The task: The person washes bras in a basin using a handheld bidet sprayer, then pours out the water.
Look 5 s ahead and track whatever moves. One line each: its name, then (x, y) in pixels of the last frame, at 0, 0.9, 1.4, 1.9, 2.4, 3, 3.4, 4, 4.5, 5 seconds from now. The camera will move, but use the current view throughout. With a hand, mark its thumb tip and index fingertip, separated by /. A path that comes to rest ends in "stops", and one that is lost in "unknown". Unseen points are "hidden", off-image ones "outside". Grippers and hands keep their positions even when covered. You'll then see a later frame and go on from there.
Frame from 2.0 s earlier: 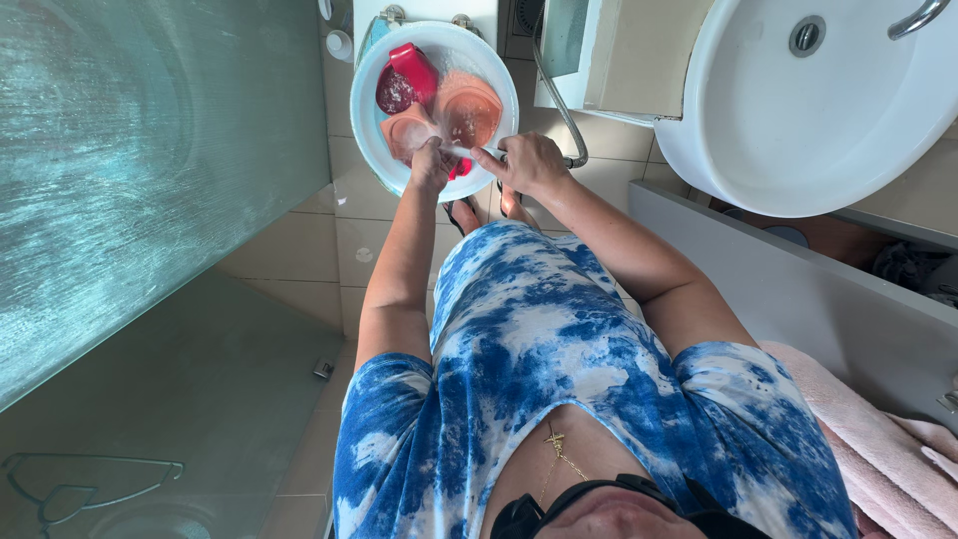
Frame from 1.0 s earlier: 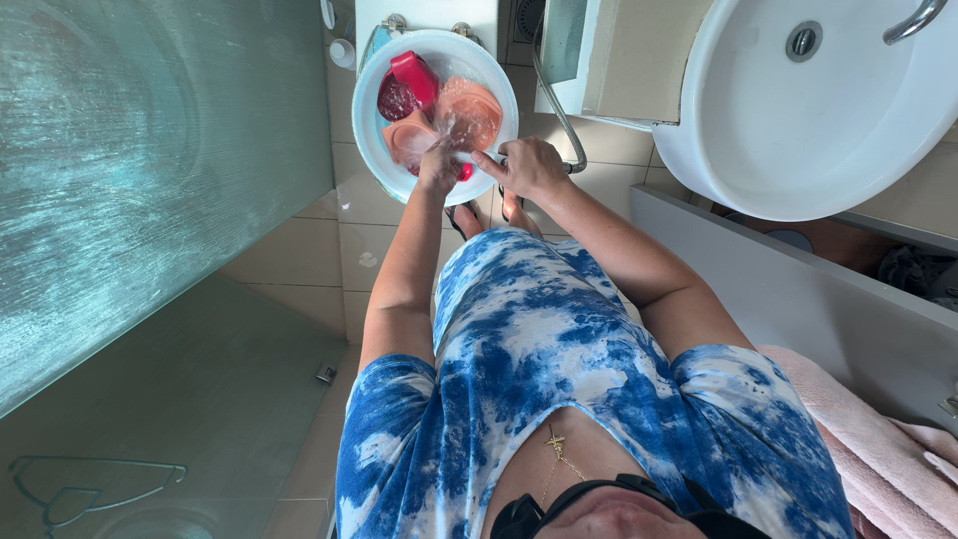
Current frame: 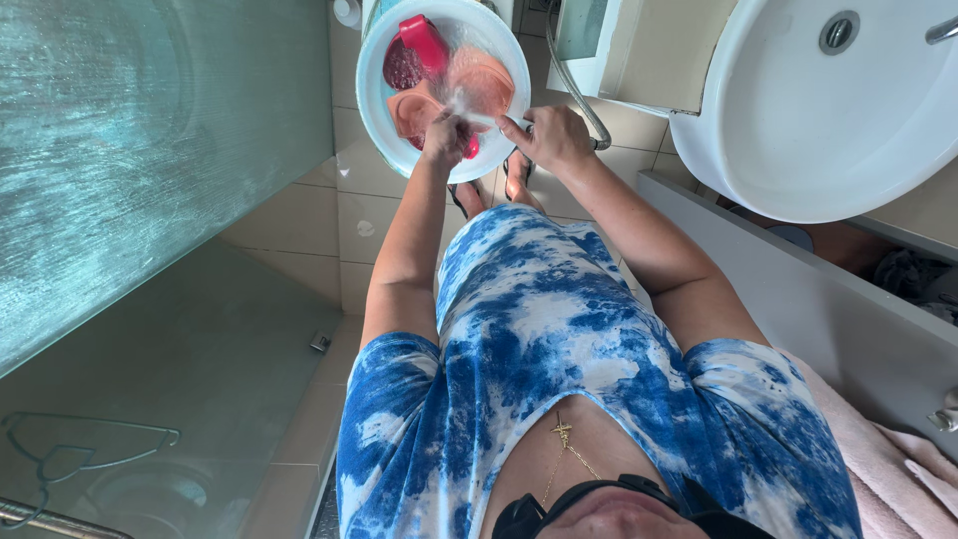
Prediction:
peach bra: (455, 93) (455, 93) (455, 93) (455, 93) (458, 94) (452, 91) (446, 83) (455, 99) (435, 79) (452, 116)
left hand: (462, 108)/(464, 95) (429, 124)/(430, 114) (437, 134)/(439, 127) (441, 135)/(429, 126) (443, 106)/(407, 92) (414, 103)/(394, 91) (405, 109)/(388, 98) (437, 99)/(408, 89) (406, 90)/(389, 82) (441, 125)/(434, 123)

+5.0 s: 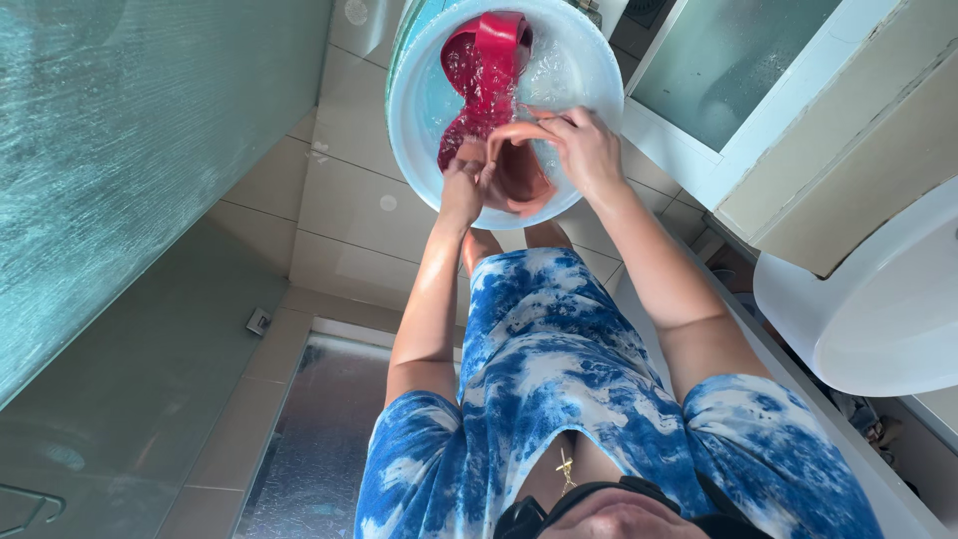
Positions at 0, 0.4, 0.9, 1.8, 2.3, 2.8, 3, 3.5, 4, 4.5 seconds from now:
peach bra: (512, 162) (512, 132) (502, 138) (517, 154) (504, 127) (510, 110) (511, 145) (519, 128) (505, 117) (511, 86)
red bra: (485, 78) (485, 78) (497, 78) (503, 114) (512, 81) (505, 82) (507, 102) (497, 91) (479, 175) (502, 58)
left hand: (490, 162)/(480, 153) (485, 143)/(468, 128) (476, 146)/(464, 131) (472, 152)/(461, 120) (487, 110)/(452, 76) (454, 126)/(435, 93) (467, 157)/(445, 117) (472, 132)/(452, 89) (473, 112)/(453, 75) (457, 105)/(442, 69)
right hand: (555, 138)/(545, 117) (488, 94)/(461, 49) (512, 104)/(546, 50) (544, 146)/(567, 112) (527, 115)/(551, 73) (545, 109)/(564, 83) (553, 148)/(585, 110) (538, 121)/(559, 84) (517, 103)/(544, 55) (540, 81)/(563, 46)

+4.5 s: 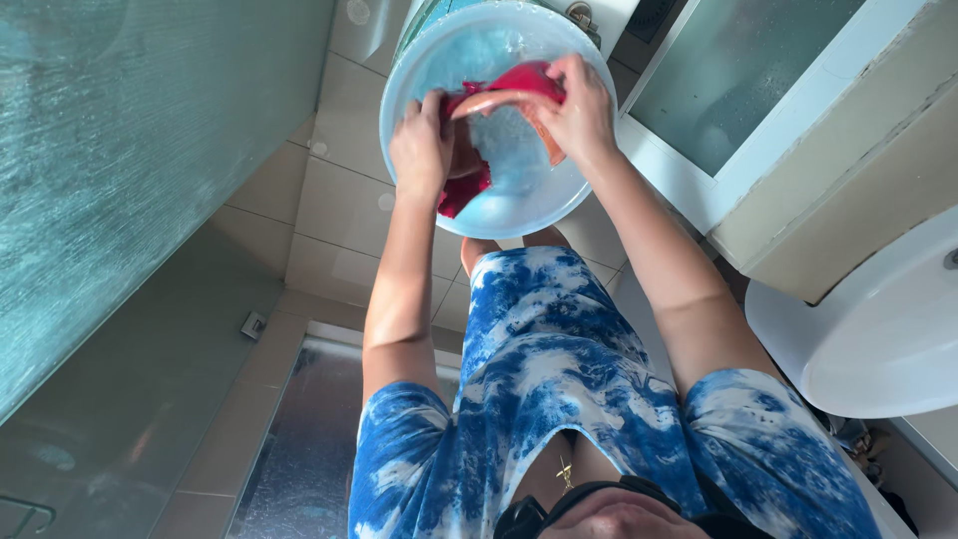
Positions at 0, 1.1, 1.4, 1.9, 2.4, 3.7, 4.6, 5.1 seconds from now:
translucent white plastic basin: (498, 120) (498, 120) (498, 120) (498, 120) (498, 120) (497, 172) (627, 312) (631, 352)
peach bra: (506, 109) (505, 126) (499, 111) (500, 176) (506, 124) (484, 154) (568, 246) (567, 290)
red bra: (497, 87) (470, 83) (466, 60) (485, 136) (458, 111) (442, 142) (533, 238) (541, 277)
left hand: (453, 128)/(438, 93) (481, 112)/(435, 80) (464, 96)/(421, 61) (426, 192)/(393, 147) (461, 128)/(422, 89) (428, 203)/(421, 154) (520, 269)/(525, 237) (528, 311)/(535, 279)
right hand: (535, 105)/(558, 73) (509, 99)/(544, 63) (510, 80)/(540, 47) (541, 164)/(569, 129) (517, 113)/(547, 74) (560, 183)/(565, 163) (642, 290)/(673, 252) (640, 329)/(673, 303)

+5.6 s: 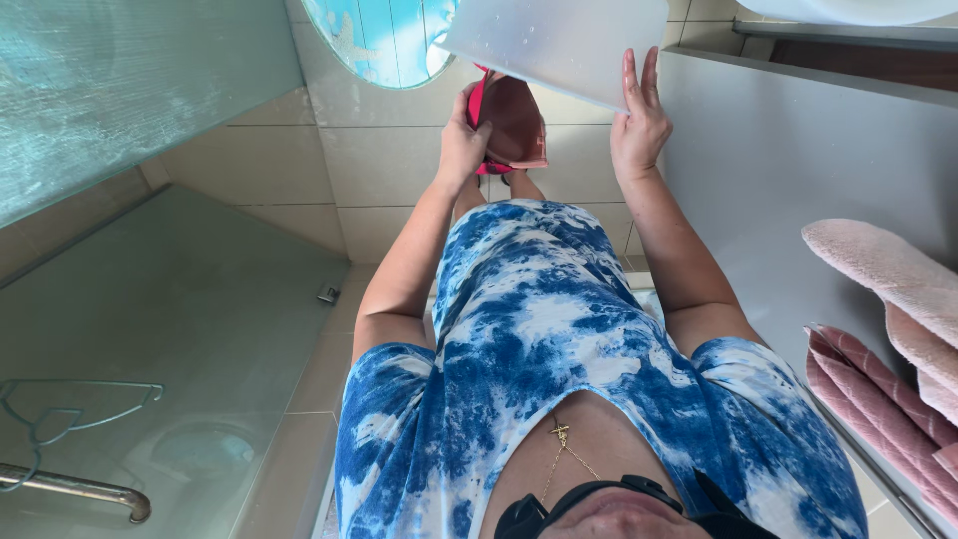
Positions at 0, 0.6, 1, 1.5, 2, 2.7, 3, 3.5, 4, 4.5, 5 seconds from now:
translucent white plastic basin: (557, 36) (539, 55) (510, 39) outside outside outside outside stops
peach bra: (513, 120) (474, 157) (391, 160) (397, 92) (350, 174) (425, 176) (456, 177) (508, 178) (452, 92) (458, 97) (463, 102)
red bra: (476, 105) (448, 133) (355, 130) (313, 125) (282, 176) (325, 158) (399, 142) (528, 105) (517, 92) (523, 84) (520, 76)
left hand: (485, 124)/(476, 84) (451, 148)/(443, 103) (378, 151)/(377, 118) (321, 176)/(312, 144) (292, 223)/(285, 199) (339, 214)/(353, 200) (421, 210)/(446, 198) (495, 120)/(474, 78) (522, 110)/(508, 86) (517, 83)/(519, 91) (512, 160)/(509, 136)
right hand: (633, 92)/(629, 54) (635, 96)/(633, 75) (623, 87)/(634, 69) (607, 34)/outside (501, 33)/(513, 20) (465, 28)/(464, 30) (511, 28)/(447, 65) (557, 123)/(536, 75) (548, 90)/(533, 86) (538, 85)/(531, 78) (572, 39)/(535, 36)

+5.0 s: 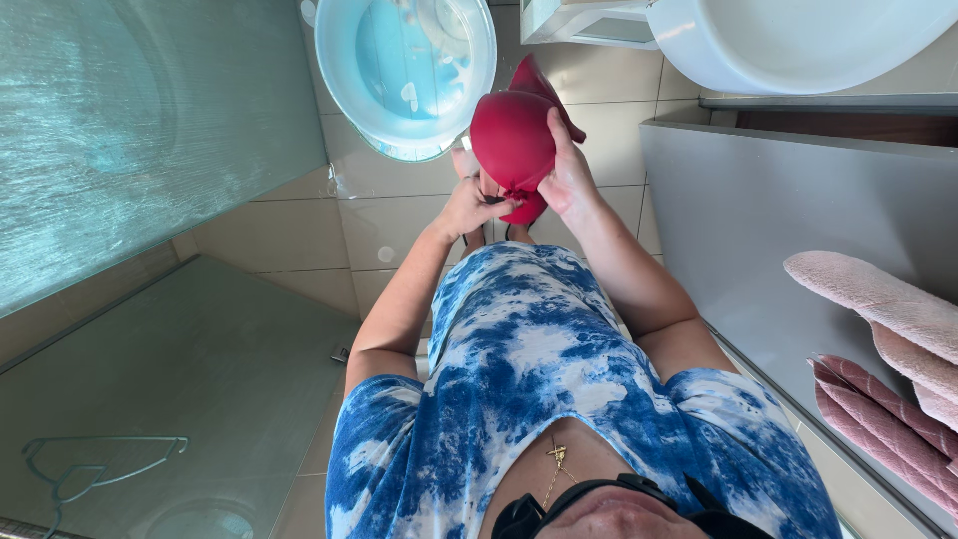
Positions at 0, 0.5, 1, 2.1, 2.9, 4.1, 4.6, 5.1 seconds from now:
peach bra: (473, 165) (453, 153) (446, 144) (418, 96) (380, 38) (408, 82) stops
red bra: (519, 142) (492, 140) (500, 156) (489, 128) (430, 69) (457, 93) stops
left hand: (516, 210)/(513, 190) (488, 154)/(487, 170) (510, 167)/(501, 174) (460, 136)/(463, 132) (386, 29)/(377, 45) (417, 97)/(409, 90) (431, 84)/(430, 76) (440, 88)/(442, 80)
right hand: (559, 112)/(530, 112) (524, 164)/(525, 134) (510, 160)/(516, 156) (586, 116)/(565, 121) (512, 124)/(510, 126) unknown

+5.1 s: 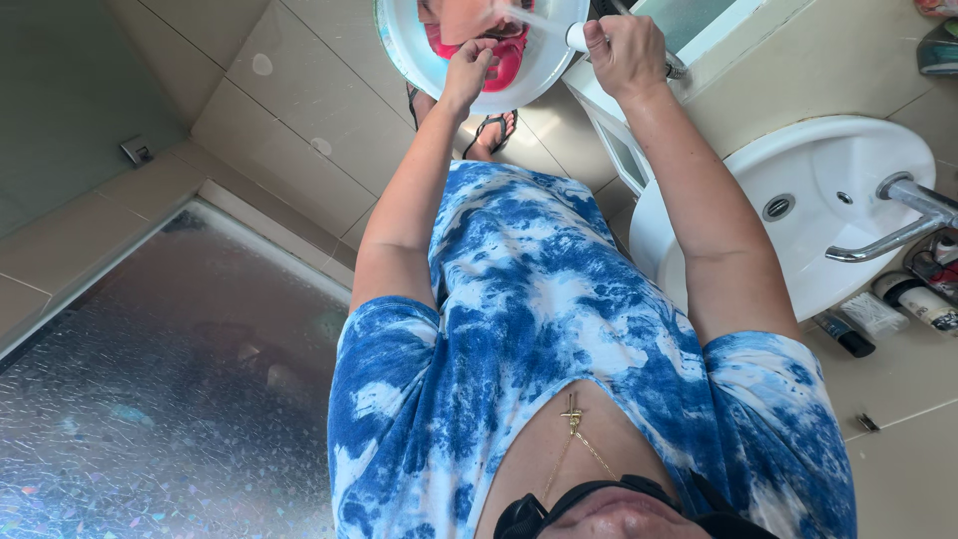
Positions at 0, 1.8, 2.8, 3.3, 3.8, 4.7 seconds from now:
white handheld bidet sprayer: (588, 37) hidden (564, 55) (595, 36) (552, 60) (573, 67)
left hand: (488, 51)/(495, 45) (448, 66)/(451, 61) stops

